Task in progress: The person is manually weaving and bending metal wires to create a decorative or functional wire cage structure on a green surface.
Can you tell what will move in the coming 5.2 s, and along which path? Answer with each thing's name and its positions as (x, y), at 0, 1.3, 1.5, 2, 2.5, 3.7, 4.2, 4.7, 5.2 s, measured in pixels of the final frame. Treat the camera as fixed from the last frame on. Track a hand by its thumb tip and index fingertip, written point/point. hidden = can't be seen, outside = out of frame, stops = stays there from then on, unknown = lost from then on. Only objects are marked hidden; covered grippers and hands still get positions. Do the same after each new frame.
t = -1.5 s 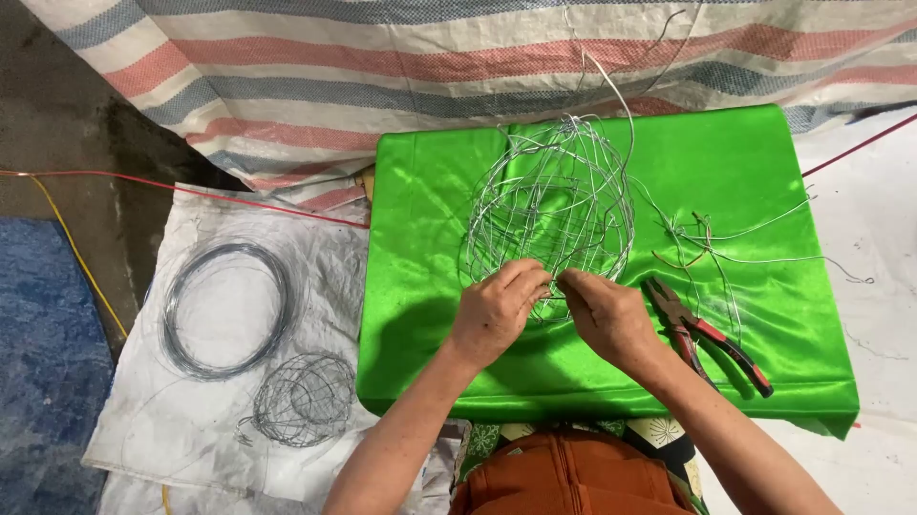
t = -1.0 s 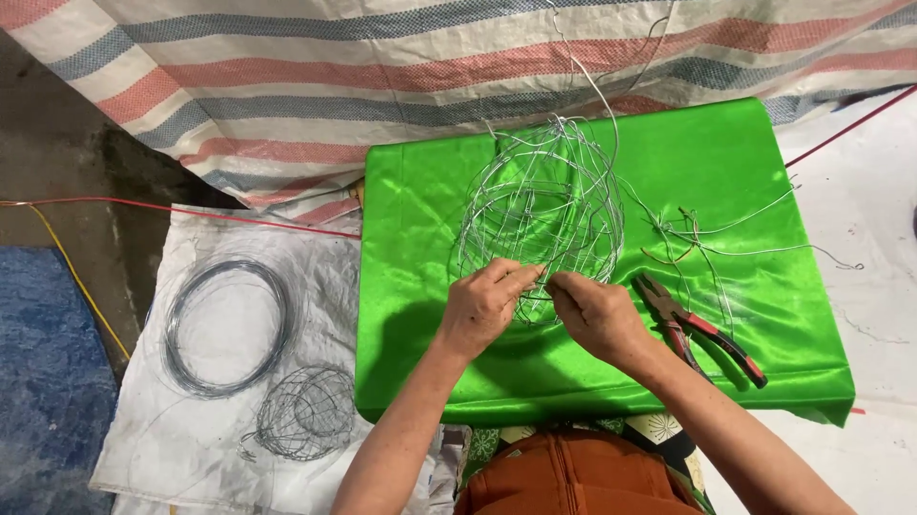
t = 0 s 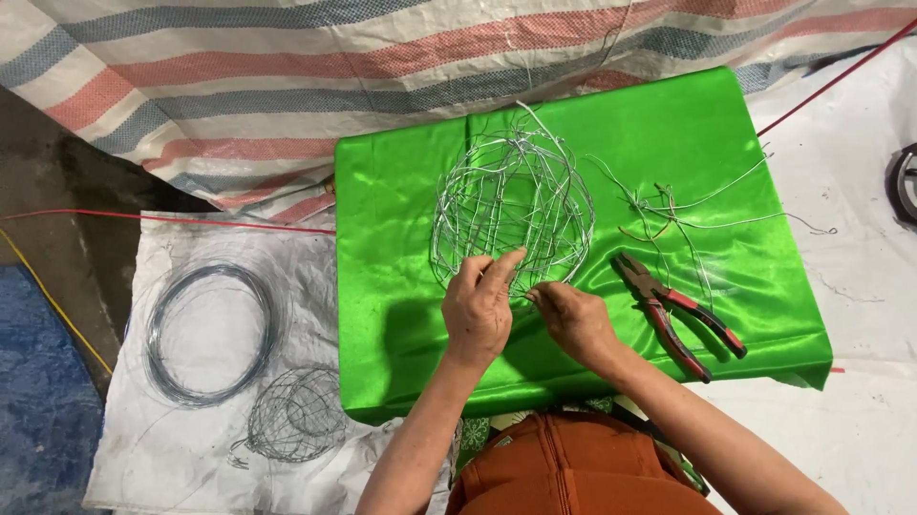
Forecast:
large silver wire cage: (513, 215) (514, 217) (517, 216) (516, 214) (517, 208) (514, 202) (501, 198) stops
left hand: (506, 270)/(519, 255) (517, 273)/(527, 270) (520, 275)/(529, 270) (514, 260)/(526, 258) (512, 267)/(511, 269) (512, 254)/(509, 253) (495, 243)/(493, 242) (486, 240)/(489, 240) (492, 251)/(495, 252)
right hand: (533, 295)/(533, 295) (570, 185)/(581, 181) (576, 181)/(587, 173) (639, 169)/(637, 159) (500, 238)/(494, 229) (584, 308)/(574, 298) (578, 296)/(573, 291) (515, 270)/(509, 269) (506, 269)/(501, 272)

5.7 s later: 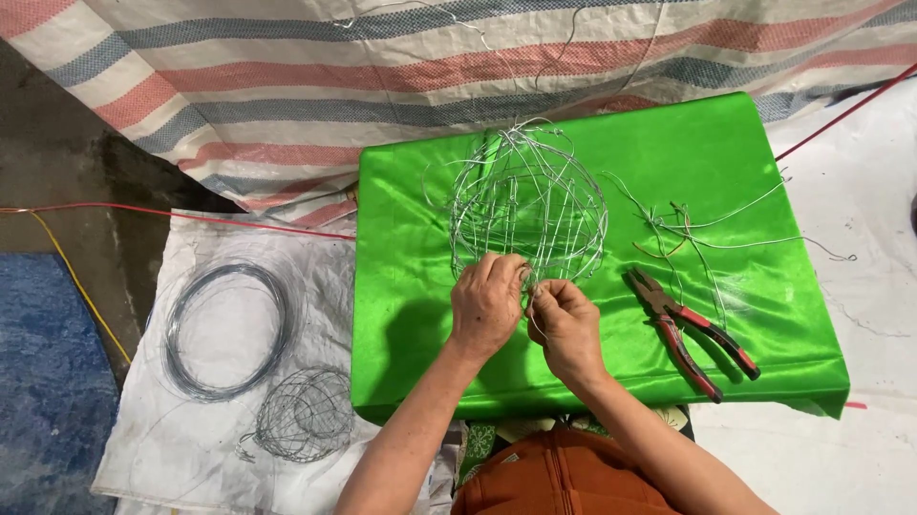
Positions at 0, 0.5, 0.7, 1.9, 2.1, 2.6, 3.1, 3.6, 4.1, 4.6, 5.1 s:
left hand: (521, 268)/(521, 267) (530, 269)/(528, 268) (531, 272)/(529, 268) (534, 281)/(529, 277) (534, 279)/(533, 276) (536, 279)/(534, 279) (534, 277)/(534, 287) (533, 289)/(531, 293) (537, 280)/(537, 279) (528, 274)/(531, 273) (537, 281)/(540, 273)
right hand: (534, 284)/(534, 291) (552, 276)/(550, 292) (580, 291)/(558, 299) (541, 285)/(540, 288) (547, 290)/(540, 296) (559, 288)/(545, 275) (516, 258)/(506, 254) (506, 210)/(496, 202) (572, 321)/(567, 312) (542, 304)/(542, 303) (532, 305)/(533, 293)

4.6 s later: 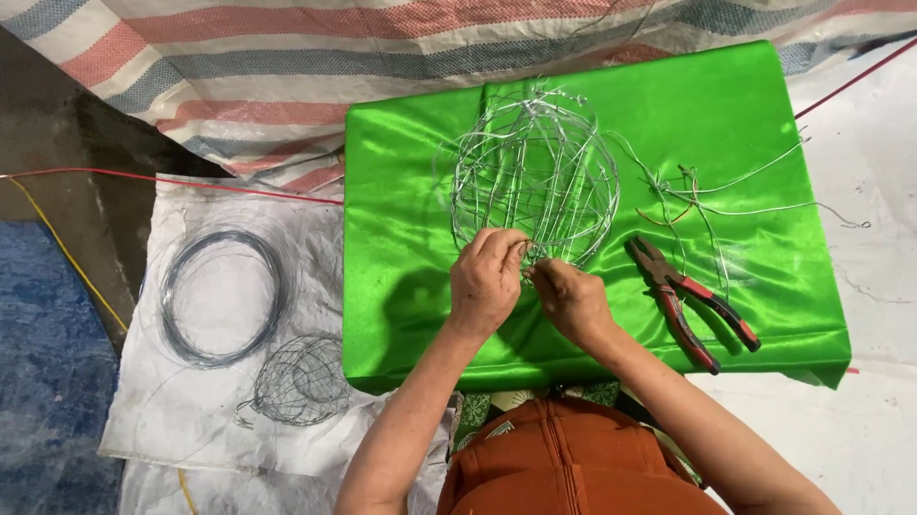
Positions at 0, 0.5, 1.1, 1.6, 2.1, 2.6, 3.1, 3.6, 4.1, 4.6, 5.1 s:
large silver wire cage: (534, 186) (532, 185) (520, 184) (516, 184) (515, 178) (515, 182) (515, 181) (514, 187) (507, 197) (500, 194) (491, 194)
left hand: (521, 243)/(524, 243) (531, 250)/(534, 242) (516, 289)/(515, 274) (499, 279)/(484, 269) (506, 267)/(494, 269) (525, 271)/(526, 266) (526, 272)/(526, 270) (520, 271)/(525, 273) (502, 289)/(481, 280) (494, 264)/(507, 262) (480, 255)/(499, 256)
right hand: (536, 273)/(536, 273) (525, 275)/(526, 262) (529, 272)/(526, 258) (521, 282)/(526, 265) (523, 257)/(514, 252) (524, 261)/(521, 265) (514, 248)/(509, 262) (523, 251)/(530, 277) (562, 266)/(553, 255) (507, 260)/(507, 259) (510, 249)/(507, 244)

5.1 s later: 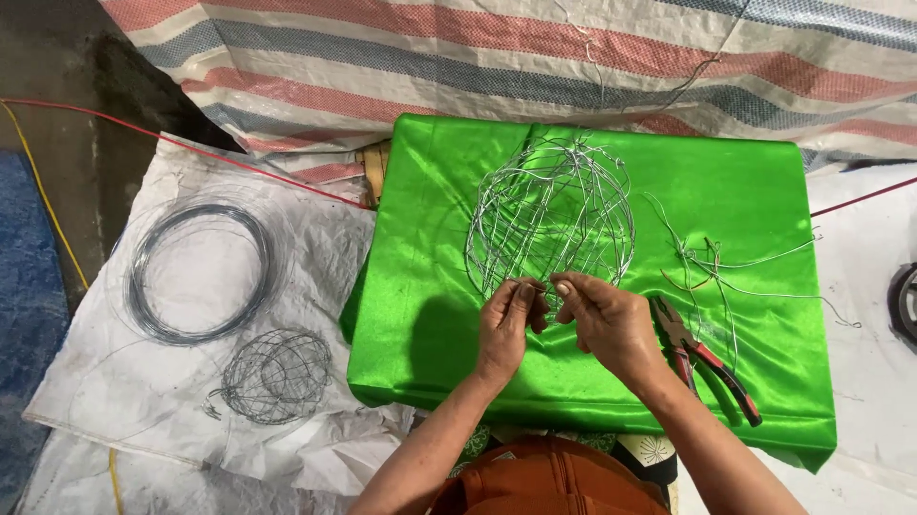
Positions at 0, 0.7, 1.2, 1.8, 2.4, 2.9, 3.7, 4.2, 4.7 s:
left hand: (525, 285)/(543, 289) (534, 279)/(546, 282) (532, 284)/(544, 286) (533, 276)/(538, 295) (541, 276)/(543, 286) (546, 284)/(552, 280) stops
right hand: (562, 286)/(557, 280) (548, 312)/(541, 296) (583, 312)/(576, 298) (569, 297)/(549, 293) (561, 267)/(543, 261) (570, 232)/(559, 230) (563, 296)/(562, 299) (563, 289)/(559, 297) (567, 314)/(563, 293)

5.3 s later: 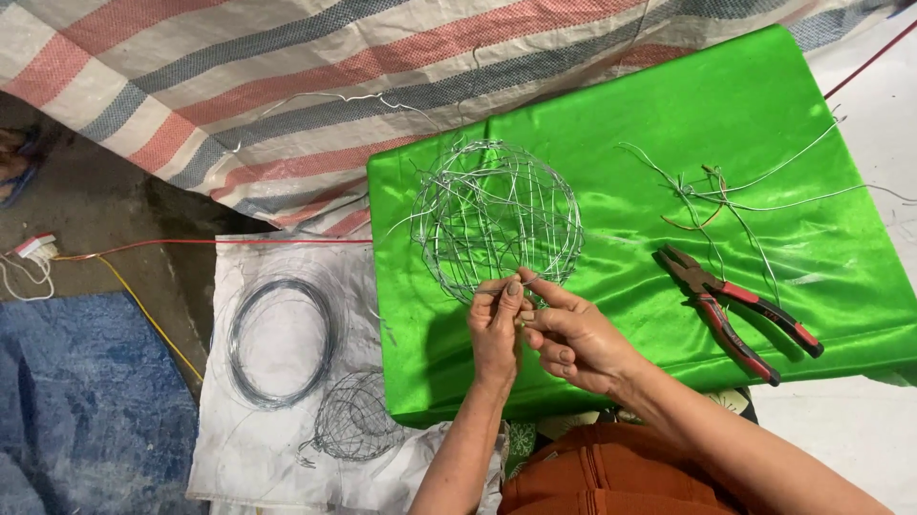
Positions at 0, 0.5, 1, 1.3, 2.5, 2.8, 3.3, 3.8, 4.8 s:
left hand: (517, 281)/(520, 278) (492, 284)/(508, 282) (499, 282)/(511, 286) (501, 280)/(512, 290) (547, 265)/(547, 258) (525, 243)/(527, 257) (480, 222)/(489, 238) (507, 238)/(518, 248) (464, 314)/(462, 299)
right hand: (526, 320)/(518, 271) (538, 321)/(522, 273) (532, 317)/(515, 267) (523, 302)/(509, 266) (507, 282)/(516, 288) (517, 283)/(516, 281) (529, 275)/(529, 285) (529, 269)/(525, 279) (589, 284)/(581, 268)

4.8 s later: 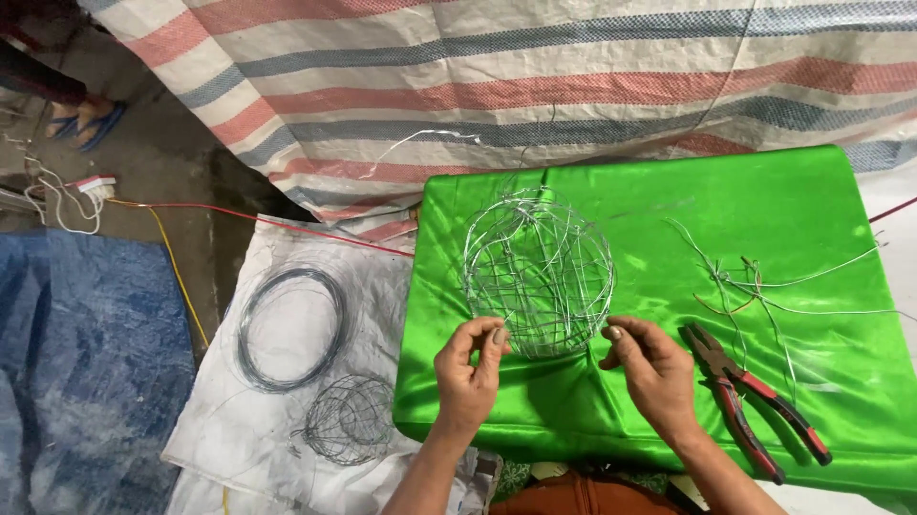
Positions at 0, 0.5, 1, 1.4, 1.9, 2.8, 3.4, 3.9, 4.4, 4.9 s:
left hand: (500, 338)/(501, 324) (499, 294)/(516, 290) (500, 287)/(509, 285) (496, 292)/(505, 291) (544, 305)/(549, 277) (566, 294)/(559, 283) (558, 293)/(556, 298) (534, 298)/(531, 303) stops
right hand: (616, 338)/(611, 322) (617, 311)/(613, 297) (588, 286)/(562, 238) (582, 289)/(552, 256) (582, 290)/(552, 256) (581, 314)/(572, 299) (575, 312)/(569, 302) (565, 317)/(565, 309) (561, 315)/(567, 311) (550, 277)/(533, 263)

